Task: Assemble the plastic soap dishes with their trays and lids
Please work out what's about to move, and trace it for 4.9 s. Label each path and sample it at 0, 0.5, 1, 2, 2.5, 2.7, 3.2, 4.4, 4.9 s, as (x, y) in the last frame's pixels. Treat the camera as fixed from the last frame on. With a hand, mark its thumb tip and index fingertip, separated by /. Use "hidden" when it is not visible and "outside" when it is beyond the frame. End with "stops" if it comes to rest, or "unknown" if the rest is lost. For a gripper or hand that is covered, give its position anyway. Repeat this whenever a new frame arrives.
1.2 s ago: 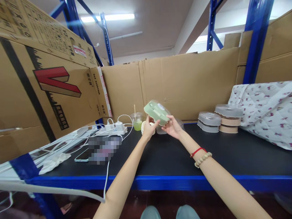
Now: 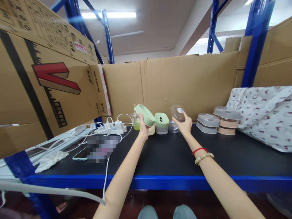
green soap dish body: (145, 114) (146, 116) (153, 115) (163, 110) (164, 114) (164, 115) (163, 116) (162, 115) (160, 115)
clear plastic lid: (178, 113) (175, 122) (179, 123) stops
cream drip tray: hidden hidden hidden (147, 116) (145, 119) (145, 122) (148, 123) (145, 124) (145, 124)
left hand: (139, 110)/(147, 111) (137, 113)/(146, 112) (153, 113)/(155, 117) (142, 110)/(152, 114) (150, 120)/(144, 118) (153, 122)/(145, 120) (148, 125)/(144, 126) (157, 134)/(161, 121) (157, 134)/(160, 119)
right hand: (171, 118)/(180, 111) (170, 126)/(174, 119) (161, 119)/(160, 114) (167, 113)/(165, 117) (162, 121)/(165, 120) (164, 121)/(165, 120) (164, 125)/(163, 120) (162, 129)/(159, 121) (165, 129)/(160, 118)

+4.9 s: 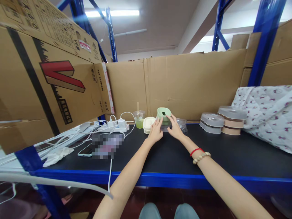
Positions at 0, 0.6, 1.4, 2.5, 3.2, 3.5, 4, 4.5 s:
gray soap dish body: (212, 122) (212, 122) (212, 122) (211, 122) (178, 109) (159, 118) stops
clear plastic lid: (213, 116) (213, 116) (213, 116) (211, 117) (181, 103) (161, 113) (161, 114) (185, 112)
left hand: (159, 132)/(163, 118) (159, 132)/(162, 119) (159, 130)/(162, 118) (158, 126)/(159, 116) (169, 122)/(164, 116) (166, 120)/(162, 119) (158, 112)/(161, 113) (151, 112)/(157, 113)
right hand: (168, 128)/(163, 117) (168, 128)/(163, 117) (167, 128)/(163, 117) (210, 118)/(212, 121) (187, 107)/(182, 108) (166, 114)/(163, 116) (158, 124)/(164, 109) (177, 114)/(186, 112)

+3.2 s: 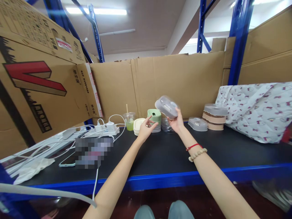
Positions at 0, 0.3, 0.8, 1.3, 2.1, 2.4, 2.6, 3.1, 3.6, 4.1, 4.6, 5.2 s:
gray soap dish body: (166, 109) (147, 119) (147, 119) (147, 120) (147, 120) (147, 118) (148, 118) (147, 117) (148, 116) (160, 111) (161, 112) (157, 113)
clear plastic lid: (168, 103) (148, 114) (148, 115) (172, 112) (168, 121) stops
cream drip tray: hidden hidden hidden hidden hidden hidden hidden hidden (145, 124) (136, 117) (137, 123) (141, 122)
left hand: (158, 122)/(154, 116) (155, 120)/(152, 119) (146, 113)/(150, 114) (140, 113)/(146, 114) (143, 113)/(148, 115) (146, 112)/(149, 116) (145, 111)/(150, 117) (141, 112)/(149, 115) (138, 111)/(149, 114) (144, 116)/(141, 113) (142, 122)/(137, 118) (141, 125)/(139, 121)
right hand: (175, 107)/(170, 108) (155, 114)/(152, 117) (147, 125)/(153, 110) (166, 113)/(174, 111) (161, 116)/(161, 112) (146, 128)/(147, 118) (146, 128)/(147, 119) (147, 126)/(148, 119) (149, 122)/(150, 117) (158, 116)/(161, 113) (158, 117)/(162, 115) (158, 118)/(159, 111)

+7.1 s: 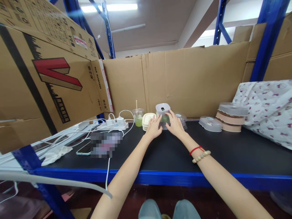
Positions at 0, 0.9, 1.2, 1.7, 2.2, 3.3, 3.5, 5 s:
gray soap dish body: (210, 127) (210, 127) (210, 127) (210, 127) (196, 121) (158, 115) (154, 114) (155, 114)
clear plastic lid: (211, 121) (211, 121) (211, 121) (209, 121) (196, 116) (176, 106) (182, 108) (179, 117)
left hand: (160, 127)/(162, 116) (156, 124)/(158, 113) (155, 123)/(158, 114) (156, 122)/(158, 113) (156, 119)/(160, 114) (154, 109)/(160, 109) (148, 109)/(155, 108) (144, 107)/(157, 107)
right hand: (167, 123)/(163, 115) (187, 118)/(189, 109) (194, 126)/(198, 118) (189, 124)/(194, 117) (187, 118)/(196, 114) (171, 111)/(179, 105) (173, 113)/(182, 108) (154, 123)/(155, 113)

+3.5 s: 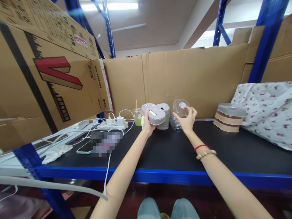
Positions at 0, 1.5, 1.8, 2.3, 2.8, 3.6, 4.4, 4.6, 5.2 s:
gray soap dish body: (154, 114) (155, 114) (155, 113) (155, 113) (170, 106) (162, 107) stops
clear plastic lid: (181, 108) (177, 117) stops
cream drip tray: hidden (155, 113) (155, 112) (154, 111) (147, 114) (146, 111) (149, 115) (150, 116) (152, 138)
left hand: (148, 109)/(155, 108) (144, 107)/(157, 108) (144, 107)/(157, 107) (143, 107)/(156, 106) (141, 105)/(147, 108) (141, 111)/(138, 107) (147, 119)/(149, 116) (148, 116)/(149, 113) (155, 120)/(150, 113)
right hand: (172, 113)/(182, 108) (154, 123)/(155, 113) (155, 122)/(156, 113) (154, 123)/(155, 115) (167, 112)/(173, 108) (160, 110)/(163, 108) (203, 112)/(201, 111) (208, 115)/(210, 109) (219, 116)/(234, 109)

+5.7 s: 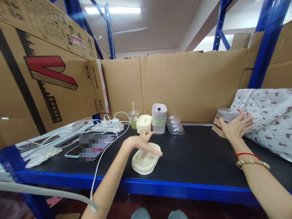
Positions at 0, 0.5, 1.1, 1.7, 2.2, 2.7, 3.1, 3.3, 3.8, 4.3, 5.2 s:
cream drip tray: (146, 159) (143, 129) (145, 117) (144, 119) stops
gray soap dish body: (227, 117) (226, 117) (227, 116) (226, 117) (225, 117) (223, 115) (224, 111) (200, 101) (150, 113) (167, 128) (169, 129)
clear plastic lid: (228, 112) (227, 112) (228, 112) (226, 112) (225, 112) (224, 111) (225, 104) (201, 94) (155, 109) (182, 106) (173, 119)
left hand: (160, 153)/(155, 133) (149, 137)/(147, 129) (150, 120)/(148, 122) (177, 142)/(180, 139) (181, 150)/(181, 149) (181, 151)/(181, 151) (181, 149)/(181, 145) (181, 142)/(177, 129) (158, 118)/(159, 115) (170, 131)/(171, 130) (170, 128)/(173, 135)
right hand: (219, 117)/(236, 110) (218, 119)/(228, 113) (219, 120)/(226, 115) (214, 121)/(230, 113) (221, 118)/(231, 114) (217, 111)/(229, 107) (213, 106)/(228, 104) (194, 104)/(212, 97) (158, 116)/(163, 113) (178, 111)/(188, 107) (177, 116)/(177, 115)

